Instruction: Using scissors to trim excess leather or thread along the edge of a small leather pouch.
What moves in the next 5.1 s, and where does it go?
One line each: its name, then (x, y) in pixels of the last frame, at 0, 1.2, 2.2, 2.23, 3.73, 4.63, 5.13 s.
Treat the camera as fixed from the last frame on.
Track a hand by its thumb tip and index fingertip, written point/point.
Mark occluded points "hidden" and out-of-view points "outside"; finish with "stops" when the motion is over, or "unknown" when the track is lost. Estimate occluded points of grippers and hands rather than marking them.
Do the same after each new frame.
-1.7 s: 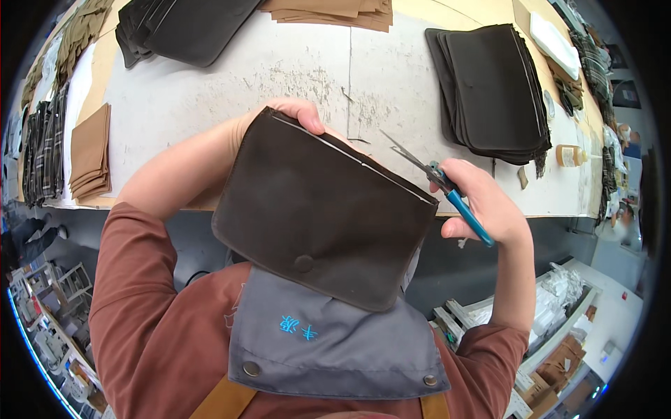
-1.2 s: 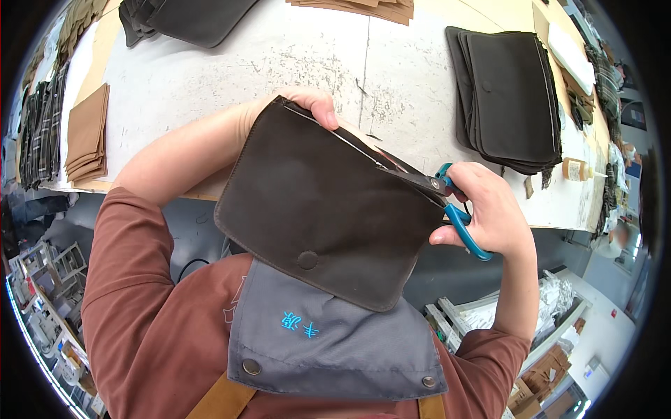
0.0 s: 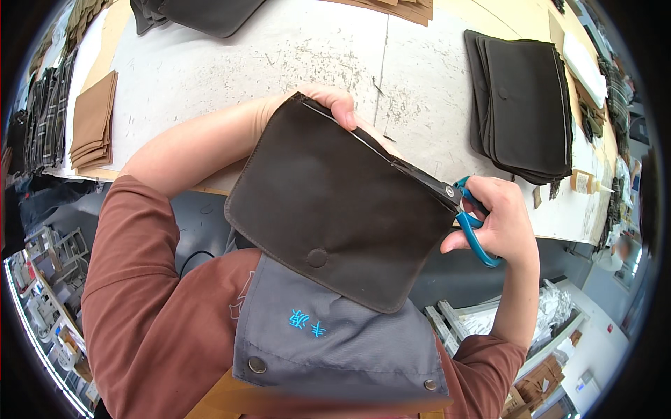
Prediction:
teal-handled scissors: (453, 195) (446, 185) (458, 180) (461, 178) (470, 181) (503, 173) (460, 196)
dark brown leather pouch: (338, 205) (337, 206) (366, 188) (367, 188) (318, 206) (328, 21) outside
left hand: (330, 121)/(368, 156) (337, 122)/(375, 156) (367, 129)/(374, 131) (367, 128)/(373, 130) (268, 128)/(306, 130) (189, 10)/outside (314, 99)/(315, 45)
right hand: (440, 254)/(486, 211) (431, 241)/(474, 196) (448, 211)/(469, 189) (449, 209)/(469, 188) (424, 197)/(446, 193) (486, 162)/(480, 152) (438, 197)/(431, 183)

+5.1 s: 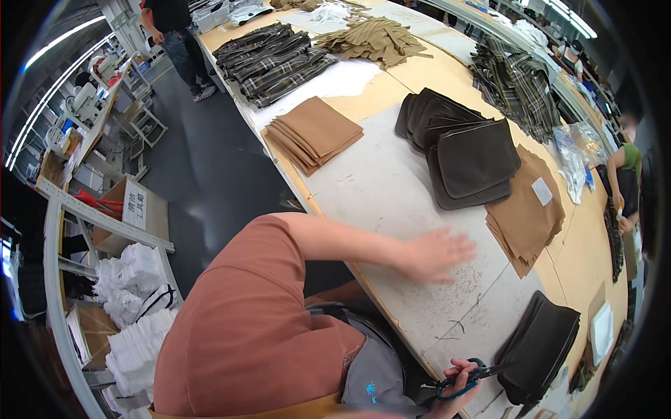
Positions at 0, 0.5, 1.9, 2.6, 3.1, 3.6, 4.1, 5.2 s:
teal-handled scissors: (477, 374) (489, 410) (420, 355) (397, 318) (377, 317) (367, 321) (367, 322) (446, 327)
left hand: (450, 281)/(472, 254) (458, 365)/(486, 338) (412, 359)/(418, 360) (392, 308)/(396, 308) unknown
right hand: (467, 368)/(465, 361) (476, 414)/(484, 408) (451, 375)/(446, 356) (424, 332)/(415, 312) (408, 323)/(399, 303) (390, 324)/(382, 304) (384, 335)/(378, 318) (429, 343)/(407, 326)

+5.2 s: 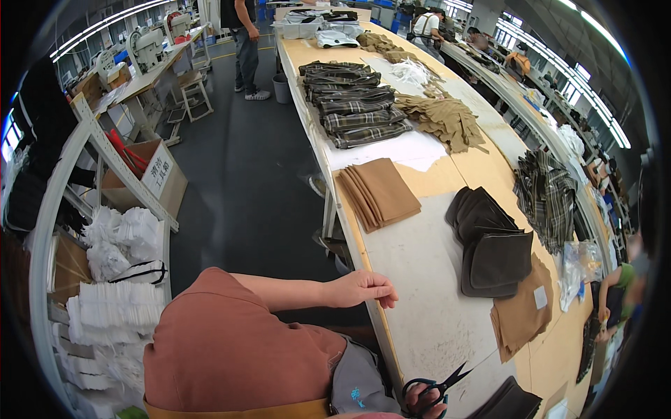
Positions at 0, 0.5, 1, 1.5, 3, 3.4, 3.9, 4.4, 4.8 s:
teal-handled scissors: (441, 388) (441, 386) (431, 404) outside outside outside outside outside outside
left hand: (391, 292)/(392, 302) (386, 295)/(382, 298) (363, 272)/(366, 262) (428, 348)/(445, 347) outside outside outside outside outside
right hand: (424, 398)/(409, 380) (439, 400)/(421, 385) outside/(413, 398) outside unknown

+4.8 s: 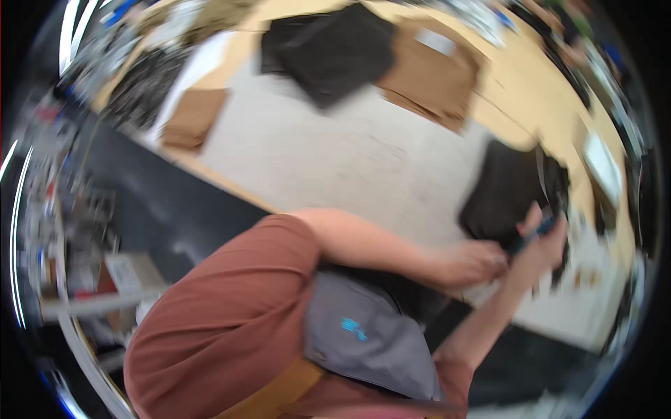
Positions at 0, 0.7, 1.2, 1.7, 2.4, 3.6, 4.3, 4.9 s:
teal-handled scissors: (545, 222) (579, 229) (545, 269) (462, 256) (453, 253) (427, 292) stops
dark brown leather pouch: (512, 191) (530, 197) (464, 197) (368, 204) (339, 184) (337, 208) (336, 206) hidden
left hand: (484, 282)/(493, 278) (483, 289)/(513, 258) (392, 163)/(444, 191) (334, 221)/(357, 220) (322, 220)/(330, 200) (315, 225)/(325, 211) (315, 226)/(326, 210) unknown
right hand: (537, 203)/(547, 205) (567, 209)/(565, 222) (525, 249)/(519, 261) (423, 251)/(437, 263) (410, 252)/(427, 260) (405, 311)/(428, 307) (403, 310)/(434, 310) (401, 312)/(434, 313)

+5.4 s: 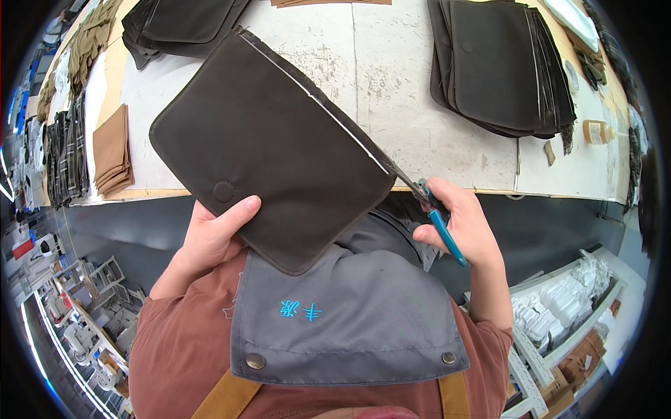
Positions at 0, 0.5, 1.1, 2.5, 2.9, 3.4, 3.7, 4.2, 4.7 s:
teal-handled scissors: (424, 197) (424, 197) (425, 199) (415, 184) (414, 182) (415, 184) (416, 181) (409, 170) (408, 168)
right hand: (407, 239)/(438, 209) (407, 242)/(446, 216) (407, 241)/(448, 218) (396, 223)/(437, 202) (393, 220)/(438, 201) (394, 222)/(440, 205) (395, 221)/(437, 197) (385, 208)/(433, 188) (385, 208)/(434, 191)

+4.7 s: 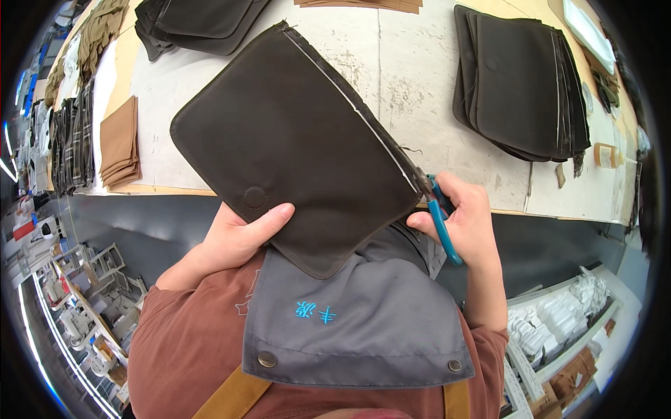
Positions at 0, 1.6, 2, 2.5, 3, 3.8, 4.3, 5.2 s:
teal-handled scissors: (426, 186) (424, 175) (424, 172) (419, 160) (421, 160) (449, 138) (435, 141) (439, 146)
dark brown leather pouch: (296, 150) hidden (300, 144) (303, 144) (304, 142) (330, 143) stops
right hand: (400, 225)/(448, 210) (395, 211)/(446, 198) (396, 209)/(443, 195) (391, 196)/(440, 183) (393, 192)/(443, 188) (424, 175)/(463, 171) (411, 175)/(455, 165) (414, 176)/(458, 174)

